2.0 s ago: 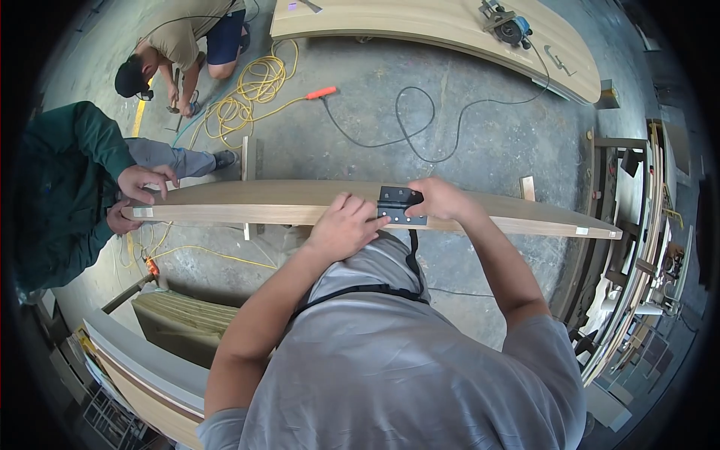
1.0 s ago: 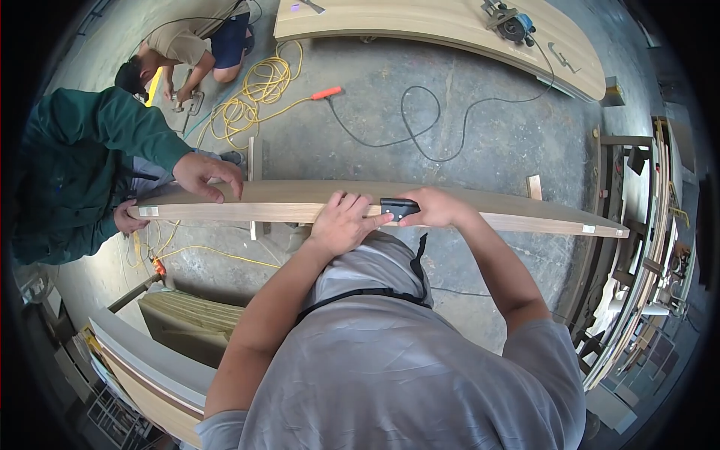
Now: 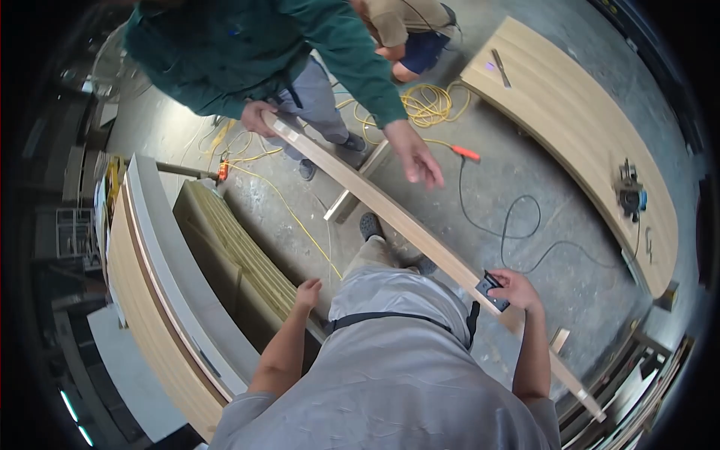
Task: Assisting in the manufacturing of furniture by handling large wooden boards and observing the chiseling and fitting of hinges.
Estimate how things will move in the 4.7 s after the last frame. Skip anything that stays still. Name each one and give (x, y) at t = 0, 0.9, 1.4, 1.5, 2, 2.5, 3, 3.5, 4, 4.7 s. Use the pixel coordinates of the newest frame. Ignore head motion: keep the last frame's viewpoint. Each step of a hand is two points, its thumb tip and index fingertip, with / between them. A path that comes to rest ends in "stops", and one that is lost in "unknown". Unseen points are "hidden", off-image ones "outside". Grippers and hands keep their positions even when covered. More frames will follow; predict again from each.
black metal hinge: (493, 290) (322, 125) (243, 87) stops
left hand: (321, 282)/(322, 278) (318, 280)/(320, 277) (316, 258)/(318, 256) (319, 256)/(321, 254) (326, 250)/(327, 247) (325, 266)/(327, 262) (330, 253)/(331, 251) stops
right hand: (492, 294)/(490, 273) (391, 154)/(406, 140) (400, 187)/(405, 178) (418, 206)/(424, 198) (441, 226)/(447, 219) stops

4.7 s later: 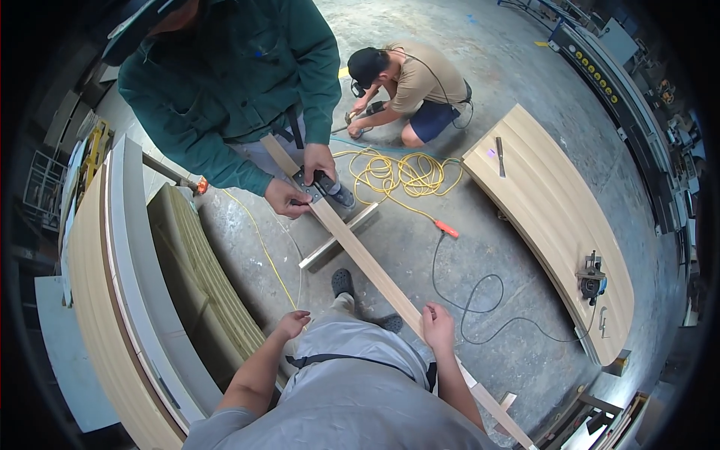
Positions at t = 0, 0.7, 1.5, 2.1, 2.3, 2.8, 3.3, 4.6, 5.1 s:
left hand: (308, 319)/(307, 314) (309, 321)/(309, 316) (310, 320)/(309, 317) (308, 321)/(308, 317) (308, 322)/(307, 318) (306, 321)/(306, 317) (306, 320)/(306, 316) (309, 332)/(308, 327) (353, 308)/(357, 298)
right hand: (428, 309)/(430, 306) (427, 311)/(428, 307) (427, 311)/(429, 307) (424, 312)/(427, 309) (424, 312)/(426, 309) (422, 312)/(424, 310) (422, 312)/(424, 309) (422, 331)/(428, 324) (439, 353)/(446, 349)

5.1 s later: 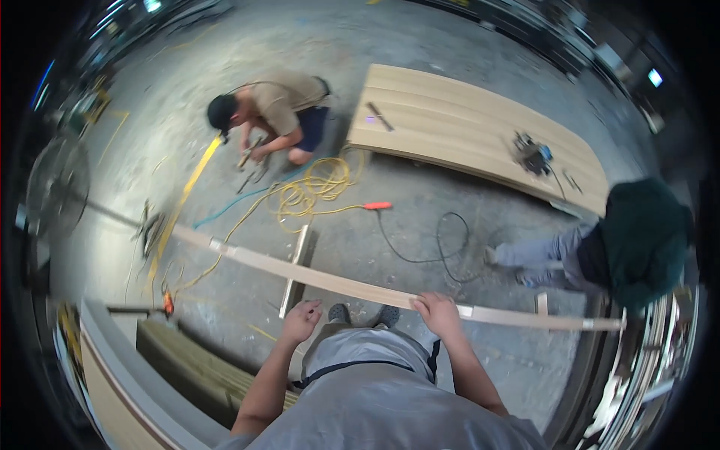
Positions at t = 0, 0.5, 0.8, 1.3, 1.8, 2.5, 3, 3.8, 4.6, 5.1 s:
left hand: (320, 315)/(320, 305) (342, 292)/(348, 273) (347, 292)/(355, 273) (409, 318)/(422, 295) (446, 322)/(457, 297) (549, 326)/(563, 308) (551, 329)/(566, 311) (456, 427)/(445, 424) (357, 431)/(358, 428) (212, 379)/(214, 376)
right hand: (417, 304)/(423, 297) (422, 368)/(426, 362) (393, 422)/(395, 422) (416, 427)/(418, 424) (447, 441)/(446, 440) (466, 440)/(464, 438) (497, 423)/(493, 423) (543, 375)/(541, 373) (427, 352)/(427, 351) (211, 273)/(210, 260)

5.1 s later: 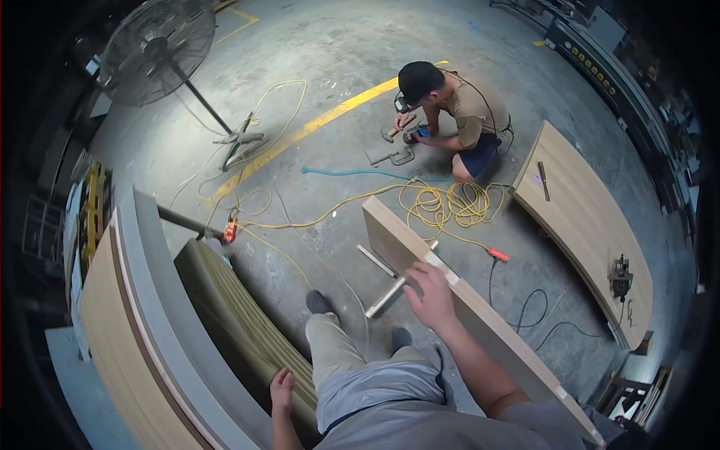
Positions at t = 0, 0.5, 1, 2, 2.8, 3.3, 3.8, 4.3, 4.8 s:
large arched wooden door panel: (489, 337) (479, 295) (492, 269) (433, 311) (445, 352) (432, 329) (430, 314) (443, 382) (414, 374)
left hand: (289, 374)/(288, 369) (251, 233)/(255, 233) (331, 187)/(333, 189) (387, 267)/(381, 262) (342, 314)/(333, 319) (396, 267)/(384, 274) (399, 260)/(385, 263) (434, 198)/(419, 205) (455, 196)/(442, 200)
right hand: (409, 291)/(414, 274) (411, 239)/(421, 240) (409, 231)/(440, 241) (373, 236)/(361, 267) (344, 234)/(320, 233) (323, 230)/(303, 226) (276, 224)/(252, 231) (219, 234)/(194, 288) (194, 245)/(185, 269)

